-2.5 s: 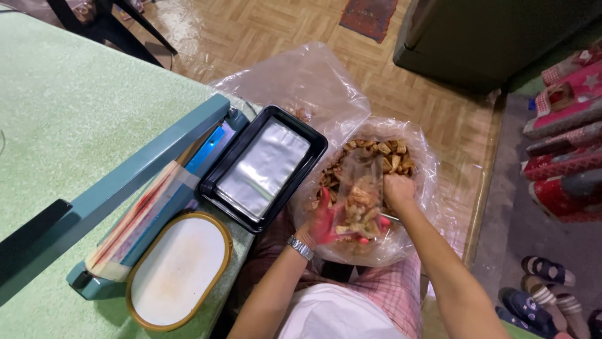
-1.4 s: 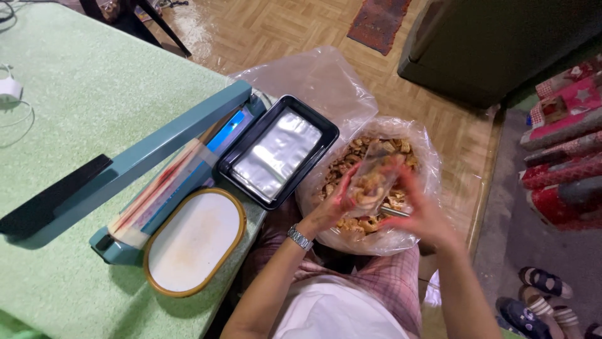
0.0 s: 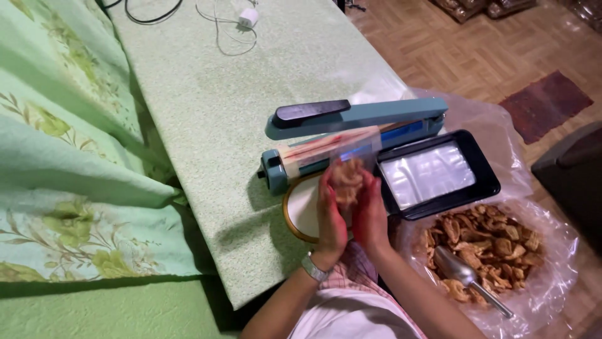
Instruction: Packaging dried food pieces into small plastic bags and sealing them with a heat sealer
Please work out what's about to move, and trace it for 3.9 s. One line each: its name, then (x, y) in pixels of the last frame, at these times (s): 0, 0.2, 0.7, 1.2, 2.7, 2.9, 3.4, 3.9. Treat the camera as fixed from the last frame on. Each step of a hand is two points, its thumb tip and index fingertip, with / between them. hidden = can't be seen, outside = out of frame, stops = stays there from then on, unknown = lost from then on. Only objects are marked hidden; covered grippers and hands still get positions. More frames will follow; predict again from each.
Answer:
small clear bag of dried food: (348, 179) (351, 184) (354, 199) (357, 222) (331, 184) (334, 186) (340, 197) (331, 188)
teal heat sealer arm with black handle: (356, 115) (356, 115) (356, 115) (356, 115) (356, 115) (356, 121) (357, 133) (357, 133)
left hand: (325, 188)/(334, 163) (337, 188)/(337, 159) (349, 182)/(351, 175) (339, 196)/(327, 205) (303, 151)/(302, 147) (293, 152)/(307, 137) (308, 142)/(307, 140) (303, 129)/(308, 132)
right hand: (379, 180)/(358, 164) (383, 181)/(355, 164) (372, 178)/(370, 169) (398, 193)/(393, 196) (355, 57)/(340, 52) (286, 77)/(288, 50) (273, 111)/(281, 84) (274, 113)/(280, 90)

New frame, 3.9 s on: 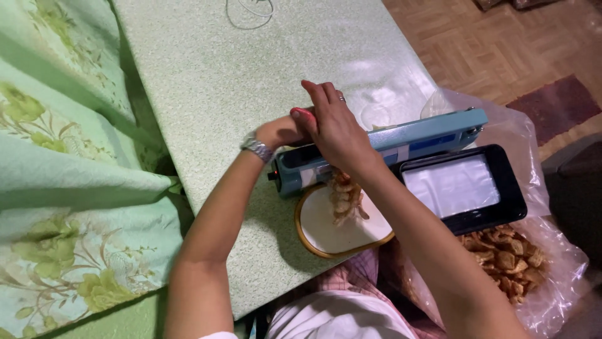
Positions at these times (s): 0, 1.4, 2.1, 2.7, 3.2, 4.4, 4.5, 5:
small clear bag of dried food: (346, 198) (346, 192) (370, 197) outside hidden hidden hidden hidden
small clear bag of dried food: hidden hidden hidden hidden hidden (473, 204) (513, 220) (480, 247)
metal scoop: (474, 293) (474, 293) (474, 293) (474, 293) (474, 293) (474, 293) (474, 293) (452, 280)
teal heat sealer arm with black handle: (384, 141) (388, 141) (399, 132) stops
left hand: (323, 130)/(326, 132) (343, 111)/(323, 118) (441, 86)/(441, 48) (485, 216)/(490, 176) (417, 194)/(415, 196) (467, 197)/(453, 198) (496, 225)/(487, 221) (488, 273)/(484, 262)
right hand: (295, 113)/(303, 84) (347, 182)/(346, 175) (371, 222)/(366, 184) (568, 190)/outside (415, 217)/(426, 205) (496, 197)/(498, 193) (548, 209)/(548, 201) (465, 295)/(463, 292)

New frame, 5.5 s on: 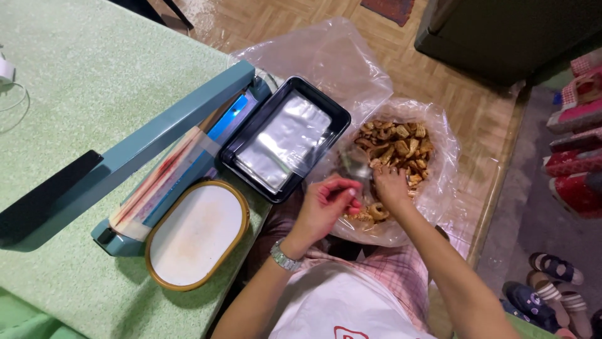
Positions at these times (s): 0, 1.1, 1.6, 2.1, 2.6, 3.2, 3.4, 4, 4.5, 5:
small clear bag of dried food: (340, 169) (337, 170) (337, 170) (339, 165) (348, 157) (370, 160) (367, 162) (366, 177) (376, 186) (370, 186)
metal scoop: (359, 168) (369, 184) (359, 195) (374, 191) (406, 186) (447, 193) (447, 194) (448, 193) (476, 195) (410, 192)
left hand: (357, 191)/(362, 184) (341, 188)/(346, 181) (339, 187)/(347, 179) (346, 184)/(351, 176) (358, 175)/(362, 170) (389, 176)/(396, 169) (389, 176)/(395, 170) (387, 176)/(391, 170) (373, 172)/(378, 168) (367, 177)/(370, 175)
right hand: (379, 182)/(377, 175) (374, 194)/(373, 193) (367, 201)/(367, 196) (390, 198)/(389, 193) (414, 207)/(410, 194) (449, 214)/(448, 203) (444, 214)/(442, 204) (442, 195)/(441, 204) (455, 191)/(449, 197) (406, 198)/(401, 187)

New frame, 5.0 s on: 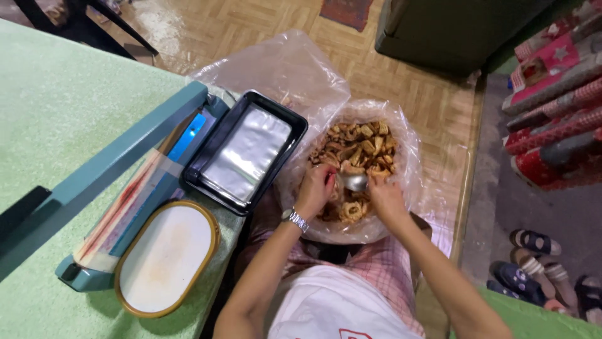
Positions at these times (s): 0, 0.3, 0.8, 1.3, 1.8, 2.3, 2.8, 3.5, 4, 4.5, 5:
small clear bag of dried food: (337, 184) (335, 182) (348, 191) (360, 184) (358, 183) (354, 184) (345, 170) (330, 174) (328, 176) (335, 176) (346, 174)
left hand: (332, 176)/(335, 173) (334, 169)/(335, 168) (341, 212)/(349, 182) (360, 234)/(357, 178) (362, 215)/(346, 154) (353, 207)/(349, 156) (354, 205)/(339, 154) (346, 208)/(334, 173) (344, 206)/(325, 165) (345, 206)/(327, 164) (349, 209)/(335, 163)
right hand: (375, 191)/(369, 181) (348, 196)/(358, 171) (349, 173)/(354, 173) (390, 159)/(382, 173) (381, 185)/(376, 177) (364, 188)/(367, 186) (367, 180)/(367, 174) (361, 222)/(356, 213) (383, 181)/(379, 177) (380, 171)/(381, 168) (375, 160)/(370, 152)

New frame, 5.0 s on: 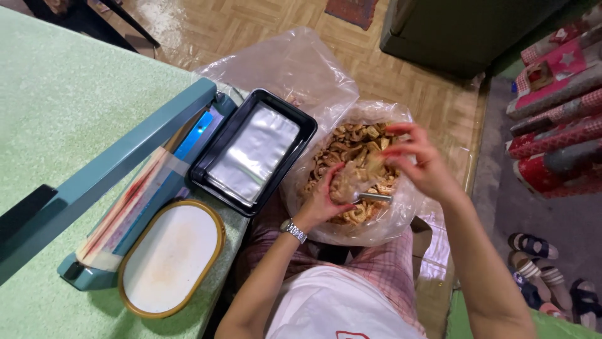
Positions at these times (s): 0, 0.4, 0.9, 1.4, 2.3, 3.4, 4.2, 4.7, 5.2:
small clear bag of dried food: (356, 177) (356, 190) (330, 199) (152, 254) (124, 279) (124, 317) (140, 255) (152, 246) (148, 247)
left hand: (357, 212)/(344, 165) (358, 233)/(350, 171) (296, 212)/(295, 163) (119, 320)/(126, 228) (118, 275)/(113, 243) (106, 314)/(104, 318) (108, 230)/(109, 239) (103, 226)/(105, 206) (107, 235)/(111, 218)
right hand: (386, 163)/(381, 155) (376, 176)/(369, 162) (336, 224)/(362, 148) (204, 246)/(200, 157) (160, 236)/(151, 217) (168, 261)/(166, 258) (124, 213)/(128, 210) (174, 187)/(173, 185) outside

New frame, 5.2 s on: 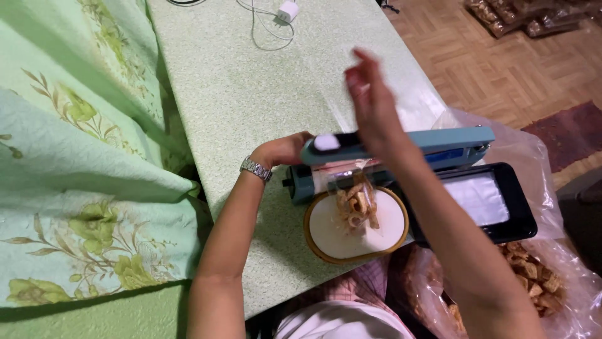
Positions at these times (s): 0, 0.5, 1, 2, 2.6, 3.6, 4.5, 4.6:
small clear bag of dried food: (356, 202) (355, 206) (355, 203) (356, 201) (356, 197) (389, 209) hidden hidden
teal heat sealer arm with black handle: (399, 142) (394, 153) (397, 153) (396, 150) (395, 152) (425, 143) stops
left hand: (325, 167)/(326, 156) (331, 153)/(331, 153) (323, 142)/(324, 147) (348, 129)/(336, 129) (351, 124)/(335, 132) (422, 135)/(426, 96) (444, 207)/(455, 200) (430, 207)/(434, 207)
right hand: (351, 79)/(353, 54) (314, 120)/(327, 88) (312, 123)/(325, 92) (380, 150)/(376, 146) (354, 190)/(355, 185) (386, 232)/(386, 197) (509, 207)/(536, 195) (454, 226)/(462, 212)

